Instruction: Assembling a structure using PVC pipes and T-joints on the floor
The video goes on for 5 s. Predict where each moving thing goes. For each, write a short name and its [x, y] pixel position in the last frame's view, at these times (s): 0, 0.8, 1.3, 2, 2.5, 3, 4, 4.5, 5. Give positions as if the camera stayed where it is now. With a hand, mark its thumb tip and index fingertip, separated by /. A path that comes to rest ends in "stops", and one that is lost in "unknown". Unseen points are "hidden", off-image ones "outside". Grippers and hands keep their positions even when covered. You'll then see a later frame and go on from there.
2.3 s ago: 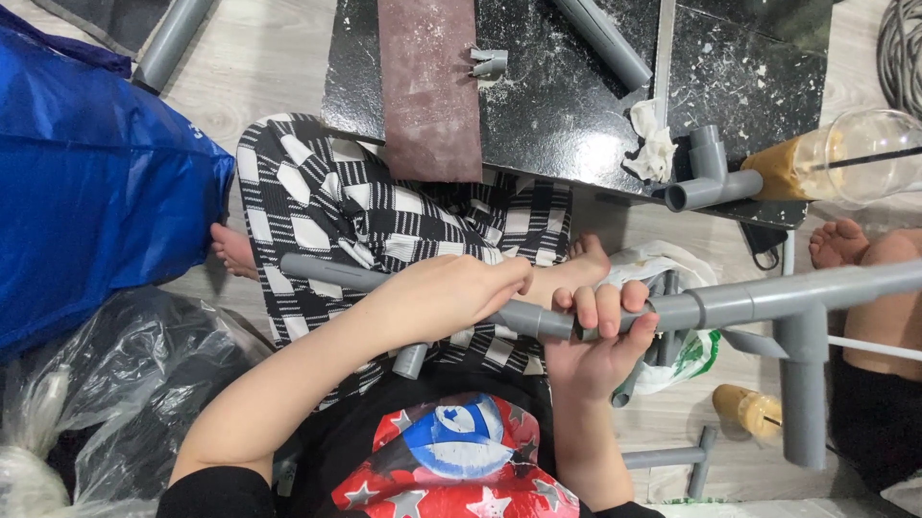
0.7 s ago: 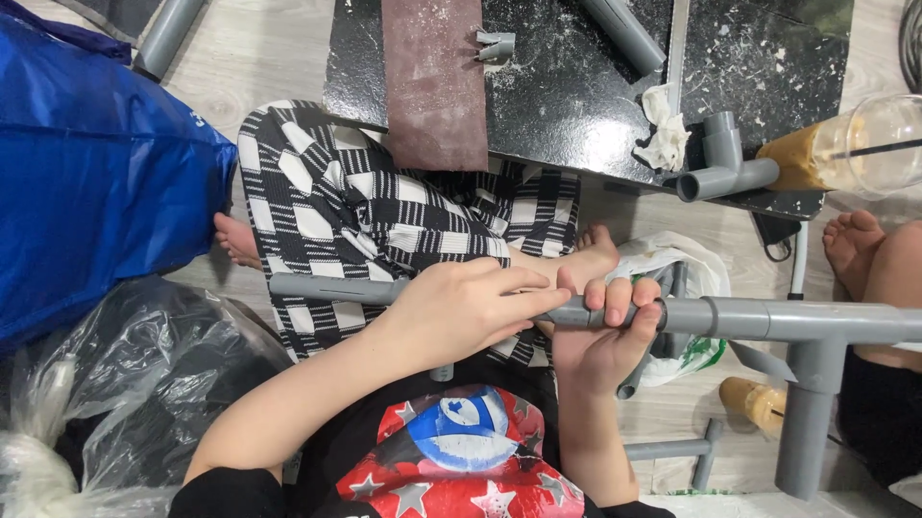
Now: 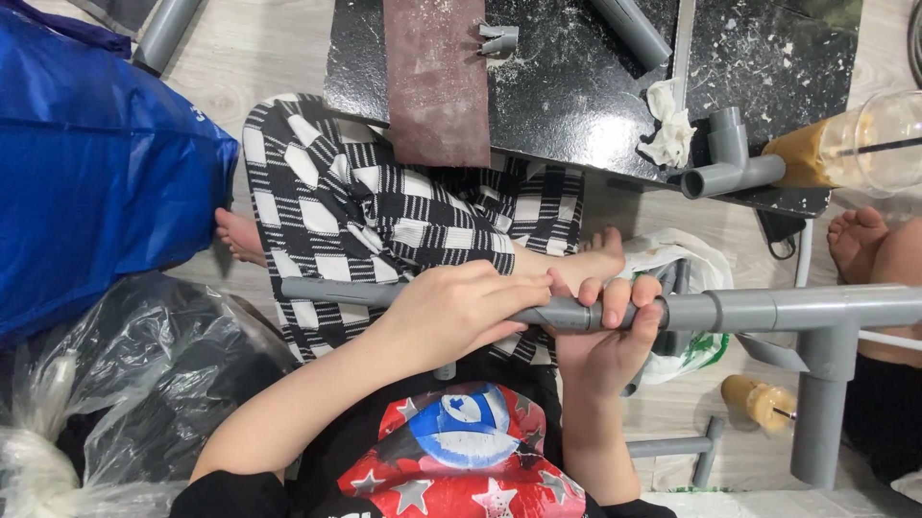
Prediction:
large gray PVC pipe assembly with T-joint: [785, 309] [796, 323] [812, 317] [809, 336] [802, 322] [735, 284] [601, 131] [712, 305] [730, 324]
small gray PVC pipe assembly with T-joint: [411, 296] [399, 305] [399, 316] [395, 315] [408, 317] [344, 255] [352, 314] [357, 308] [366, 312]
left hand: [525, 323]/[546, 293] [519, 316]/[549, 303] [515, 321]/[559, 307] [517, 330]/[556, 313] [509, 325]/[529, 297] [444, 231]/[460, 178] [423, 292]/[430, 261] [446, 317]/[446, 270] [459, 308]/[464, 268]
right hand: [663, 304]/[639, 304] [665, 307]/[645, 308] [676, 302]/[654, 307] [666, 317]/[647, 317] [665, 318]/[643, 319] [583, 301]/[576, 311] [524, 283]/[547, 264] [544, 297]/[590, 251] [622, 327]/[655, 294]

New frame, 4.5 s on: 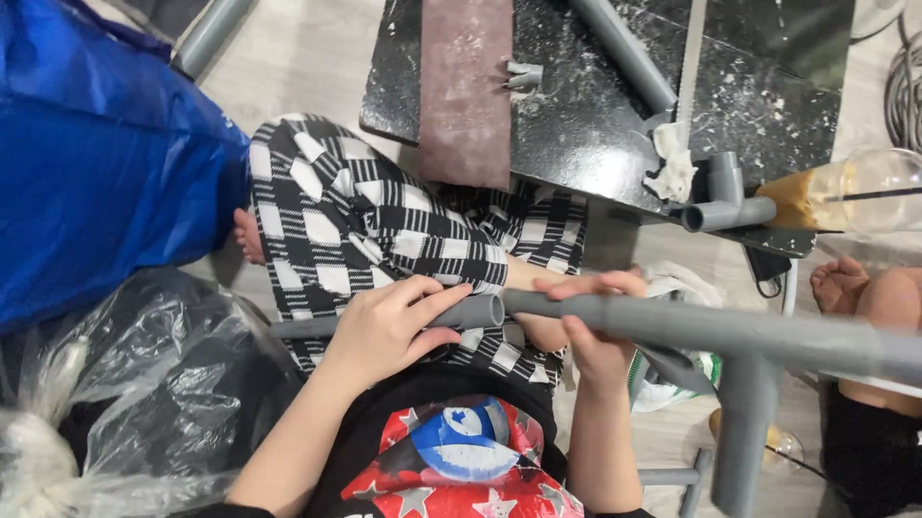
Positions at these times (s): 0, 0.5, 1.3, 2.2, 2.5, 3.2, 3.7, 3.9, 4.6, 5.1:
large gray PVC pipe assembly with T-joint: [720, 334] [736, 353] [715, 345] [698, 317] [688, 299] [690, 342] [681, 328] [684, 345] [699, 337] [695, 339]
small gray PVC pipe assembly with T-joint: [382, 321] [390, 325] [418, 343] [438, 335] [453, 344] [445, 355] [468, 362] [468, 360] [454, 353] [447, 354]
left hand: [466, 334]/[468, 288] [479, 326]/[485, 287] [514, 360]/[521, 312] [485, 321]/[487, 339] [494, 308]/[519, 318] [491, 300]/[529, 285] [504, 329]/[530, 303] [503, 319]/[529, 304] [506, 314]/[530, 281] [498, 311]/[522, 281]
right hand: [559, 319]/[603, 277] [633, 351]/[663, 321] [577, 344]/[612, 329] [570, 332]/[593, 321] [570, 343]/[593, 318] [553, 322]/[592, 314] [540, 330]/[573, 316] [552, 336]/[578, 326] [575, 335]/[597, 325] [580, 330]/[596, 320]

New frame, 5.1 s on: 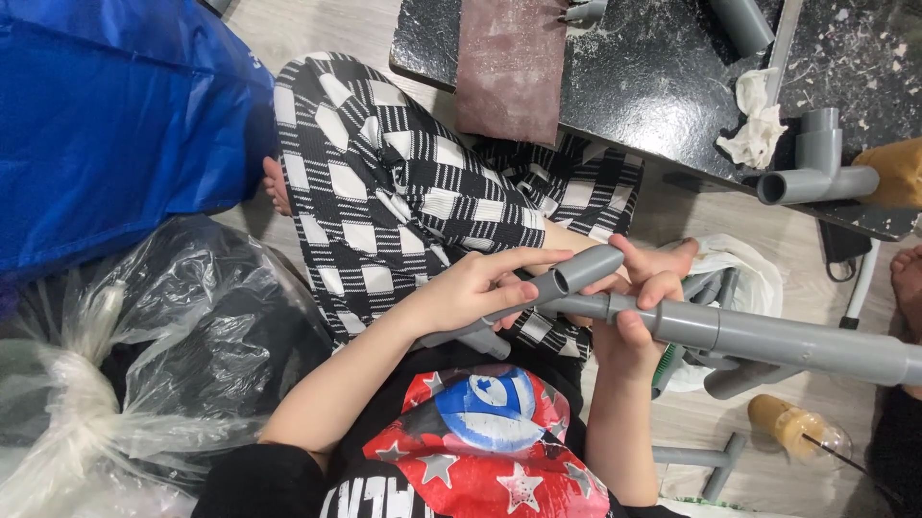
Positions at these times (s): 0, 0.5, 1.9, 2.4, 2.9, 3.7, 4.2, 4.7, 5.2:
large gray PVC pipe assembly with T-joint: [764, 340] [763, 301] [803, 323] [816, 298] [866, 351] [825, 300] [855, 311] [868, 297] [863, 278]
small gray PVC pipe assembly with T-joint: [475, 328] [474, 334] [478, 347] [484, 351] [502, 341] [492, 331] [510, 337] [528, 338] [540, 334]
short angle-cut gray PVC sleeve: [588, 268] [578, 285] [547, 309] [553, 314] [560, 333] [549, 320] [566, 331] [587, 327] [603, 318]
left hand: [534, 287]/[565, 255] [542, 296]/[567, 267] [525, 299]/[541, 304] [540, 312]/[573, 294] [564, 358]/[595, 317] [560, 345]/[568, 317] [572, 352]/[578, 325] [605, 355]/[609, 303] [611, 341]/[617, 310]
right hand: [625, 315]/[645, 305] [629, 319]/[645, 306] [696, 306]/[712, 295] [694, 292]/[712, 287] [743, 326]/[774, 318] [677, 299]/[709, 290] [858, 347]/[859, 258] [859, 347]/[832, 260] [852, 328]/[821, 249]

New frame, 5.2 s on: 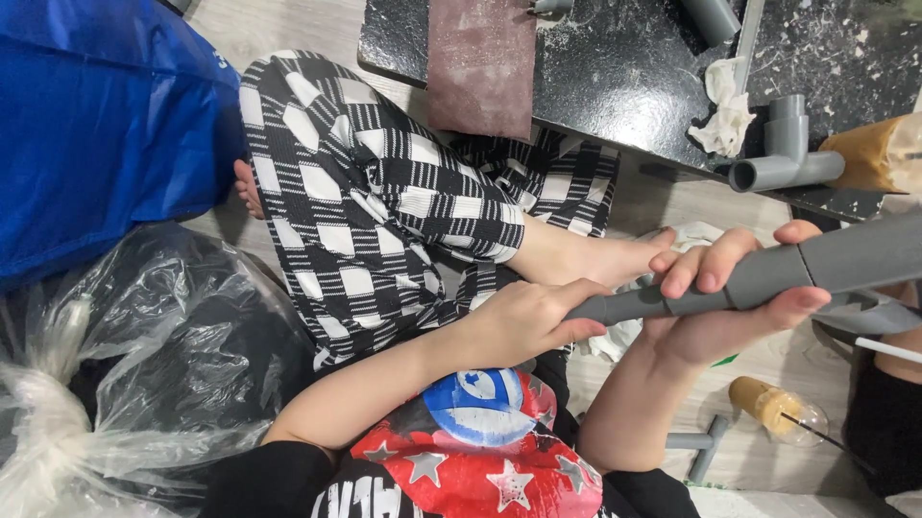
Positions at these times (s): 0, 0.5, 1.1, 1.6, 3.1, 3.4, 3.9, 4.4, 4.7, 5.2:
large gray PVC pipe assembly with T-joint: [836, 259] [835, 292] [832, 276] [846, 301] [844, 227] [806, 236] [741, 304] [722, 287] [688, 271] [679, 260]
small gray PVC pipe assembly with T-joint: [526, 328] [519, 325] [506, 325] [505, 330] [477, 329] [459, 317] [484, 246] [447, 227] [444, 231] [450, 201]
short angle-cut gray PVC sleeve: [588, 309] [579, 312] [572, 310] [576, 319] [547, 288] [531, 287] [548, 257] [507, 239] [509, 240] [507, 212]
left hand: [596, 332]/[601, 301] [589, 332]/[596, 310] [581, 323]/[601, 277] [567, 340]/[552, 316] [545, 304]/[543, 292] [535, 312]/[536, 281] [436, 245]/[433, 215] [454, 262]/[437, 243] [467, 263]/[453, 235] [460, 225]/[462, 244]
right hand: [827, 308]/[795, 233] [815, 331]/[796, 259] [809, 320]/[793, 240] [813, 335]/[798, 268] [727, 253]/[692, 247] [672, 268]/[692, 202] [686, 278]/[694, 264] [649, 265]/[648, 252] [634, 259]/[631, 238] [624, 262]/[594, 252]

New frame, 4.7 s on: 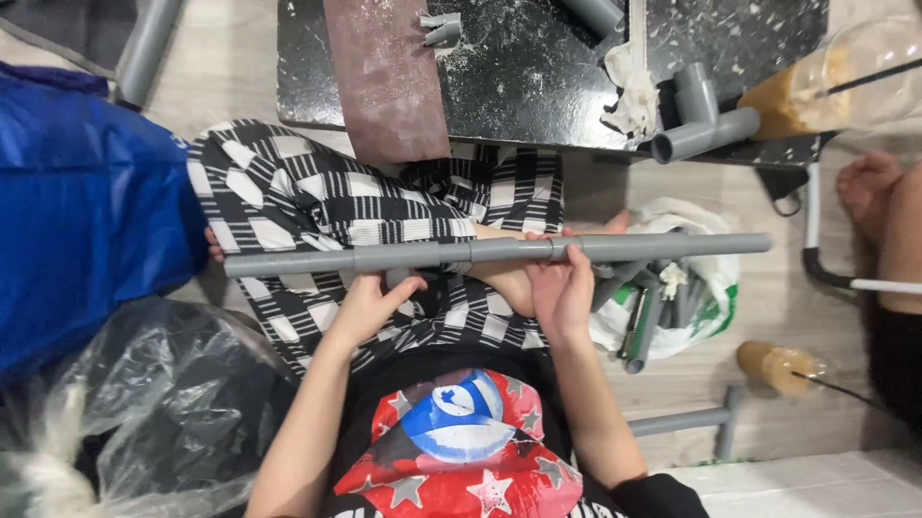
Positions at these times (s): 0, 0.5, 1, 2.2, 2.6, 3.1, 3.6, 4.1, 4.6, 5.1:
large gray PVC pipe assembly with T-joint: [627, 248] [613, 239] [612, 240] [602, 237] [600, 239] [605, 236] stops
small gray PVC pipe assembly with T-joint: [392, 258] [389, 228] [391, 236] [383, 234] [379, 234] [378, 240] [383, 242] [379, 235] stops
short angle-cut gray PVC sleeve: [455, 253] [445, 228] [449, 236] [440, 235] [437, 235] [435, 238] [441, 240] [438, 236] stops
left hand: [418, 284]/[404, 260] [403, 249]/[410, 266] [388, 249]/[408, 274] [375, 248]/[402, 259] [375, 247]/[401, 261] [385, 250]/[401, 272] [395, 258]/[403, 290] [385, 247]/[402, 260] stops
right hand: [574, 247]/[568, 228] [565, 252]/[537, 249] [466, 279]/[464, 261] [451, 242]/[474, 220] [478, 252]/[484, 207] [489, 243]/[498, 225] [499, 246]/[501, 227] [588, 281]/[605, 263] [577, 269]/[595, 255] [587, 270]/[591, 260]

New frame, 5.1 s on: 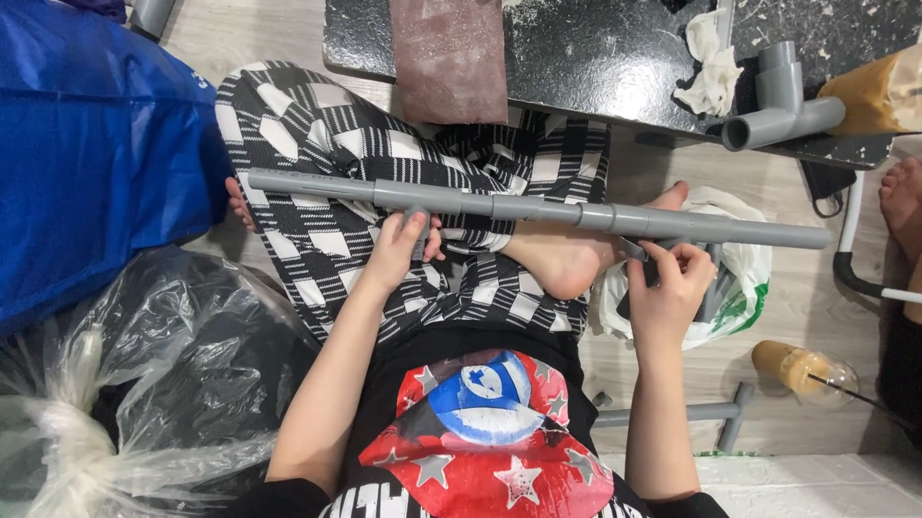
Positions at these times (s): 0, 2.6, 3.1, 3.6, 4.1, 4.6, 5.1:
large gray PVC pipe assembly with T-joint: [666, 224] hidden hidden [747, 372] [741, 367] [739, 367] [708, 331]
small gray PVC pipe assembly with T-joint: [415, 197] [109, 402] [125, 387] [142, 372] [148, 366] [146, 370] [166, 367]
short angle-cut gray PVC sleeve: [477, 204] [268, 397] [284, 387] [302, 372] [307, 366] [305, 369] [325, 355]
left hand: [420, 210]/[439, 226] [176, 436]/[172, 430] [107, 450]/[183, 426] [121, 439]/[192, 400] [129, 433]/[205, 385] [134, 435]/[216, 399] [142, 373]/[213, 356]

